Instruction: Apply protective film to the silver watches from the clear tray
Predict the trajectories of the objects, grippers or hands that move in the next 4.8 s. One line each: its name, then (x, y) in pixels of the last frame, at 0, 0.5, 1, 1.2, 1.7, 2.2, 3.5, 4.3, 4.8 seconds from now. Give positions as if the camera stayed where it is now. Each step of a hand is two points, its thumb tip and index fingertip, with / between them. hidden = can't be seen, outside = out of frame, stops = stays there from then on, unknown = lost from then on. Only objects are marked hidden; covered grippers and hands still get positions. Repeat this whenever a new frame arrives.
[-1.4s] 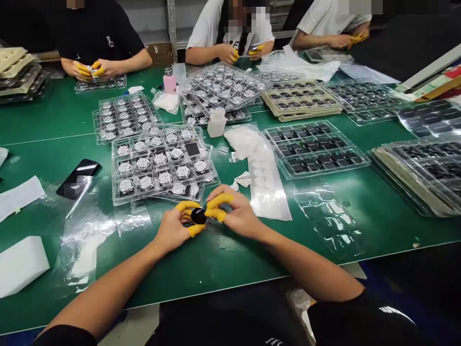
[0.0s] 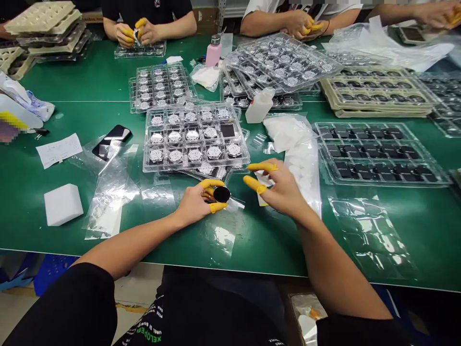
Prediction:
small white wiping cloth: (262, 177) (262, 177) (262, 177) (262, 174) (268, 173) (279, 167) (271, 94) (225, 195) (225, 191)
right hand: (242, 182)/(244, 172) (234, 200)/(225, 202) (256, 174)/(252, 167) (259, 169)/(261, 164) (263, 174)/(263, 169) (283, 155)/(285, 155) (280, 61)/(279, 84) (226, 192)/(222, 191) (226, 193)/(223, 191)

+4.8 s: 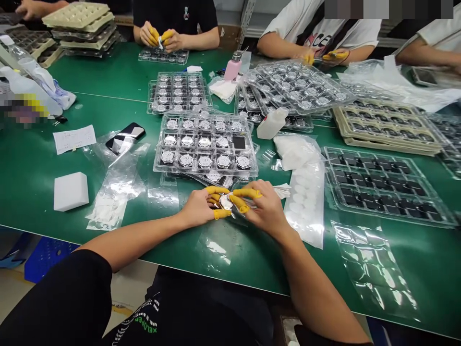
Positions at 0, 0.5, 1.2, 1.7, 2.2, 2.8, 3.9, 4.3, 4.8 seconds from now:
small white wiping cloth: (232, 200) (230, 200) (250, 195) stops
right hand: (231, 202)/(229, 200) (230, 202)/(227, 201) (245, 203)/(241, 195) (247, 206)/(243, 202) (252, 207)/(252, 208) (230, 202)/(231, 204) (228, 201)/(229, 202) (229, 201)/(232, 201) (243, 190)/(238, 202)

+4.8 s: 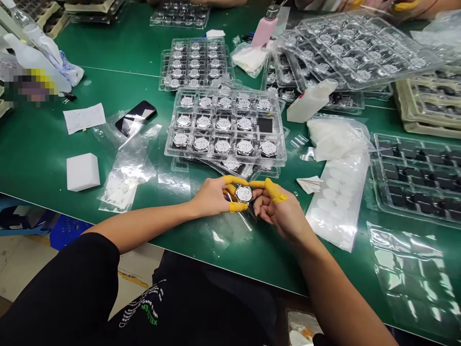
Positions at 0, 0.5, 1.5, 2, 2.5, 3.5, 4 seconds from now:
silver watch: (243, 193) (244, 197) (266, 124) hidden hidden (266, 123) (266, 123)
silver watch: (244, 124) (244, 124) (244, 124) (243, 124) (253, 120) (244, 194) (244, 192)
right hand: (266, 180)/(256, 193) (241, 197)/(246, 202) (262, 116)/(265, 110) (240, 123)/(248, 122) (249, 113)/(258, 104) (258, 182)/(263, 181) (264, 189)/(266, 188)

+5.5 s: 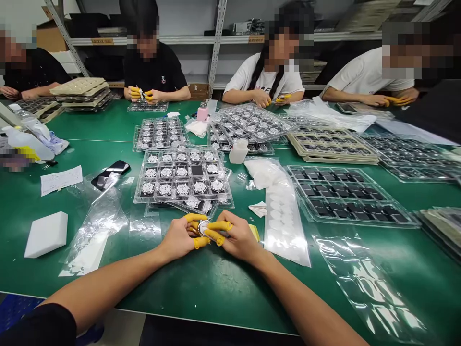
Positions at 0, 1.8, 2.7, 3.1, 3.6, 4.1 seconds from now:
small white wiping cloth: (210, 229) (231, 223) (208, 210) (220, 216) (236, 225) (236, 225)
left hand: (209, 243)/(207, 221) (211, 241)/(207, 218) (207, 232)/(200, 211) (208, 235)/(202, 214) (211, 244)/(210, 223) (210, 240)/(207, 216)
right hand: (207, 228)/(204, 226) (222, 230)/(221, 216) (211, 222)/(209, 213) (216, 217)/(216, 208) (219, 226)/(216, 227) (211, 225)/(213, 224)

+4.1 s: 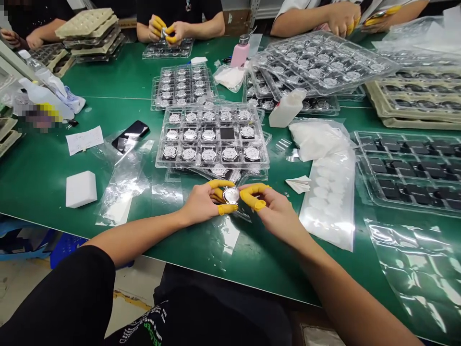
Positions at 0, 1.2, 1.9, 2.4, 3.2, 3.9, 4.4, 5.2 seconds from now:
silver watch: (231, 195) (231, 197) (230, 198) (231, 197) (232, 198) (226, 135) stops
left hand: (235, 211)/(233, 187) (235, 212)/(236, 189) (235, 212)/(235, 189) (235, 213)/(235, 189) (236, 215)/(236, 191) (236, 212)/(239, 198) stops
right hand: (239, 197)/(240, 196) (235, 196)/(236, 197) (235, 197)/(236, 198) (251, 183)/(242, 196) (241, 188)/(239, 203) (224, 132)/(226, 133) (284, 89)/(283, 90) (207, 129)/(211, 124)

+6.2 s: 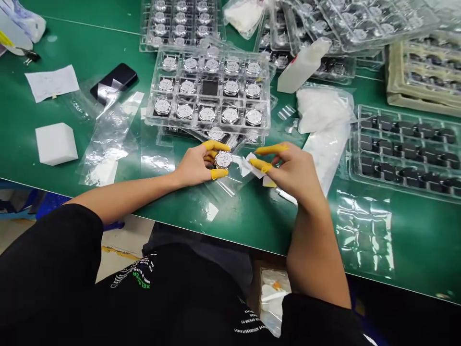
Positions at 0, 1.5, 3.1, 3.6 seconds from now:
silver watch: (223, 160) (218, 166) (92, 109) hidden
small white wiping cloth: (252, 165) (222, 163) (265, 154) (265, 154)
left hand: (226, 174)/(228, 151) (225, 181)/(231, 159) (120, 121)/(104, 106) (166, 144)/(172, 122)
right hand: (252, 159)/(255, 153) (228, 166)/(227, 165) (308, 148)/(354, 150) (308, 161)/(354, 162)

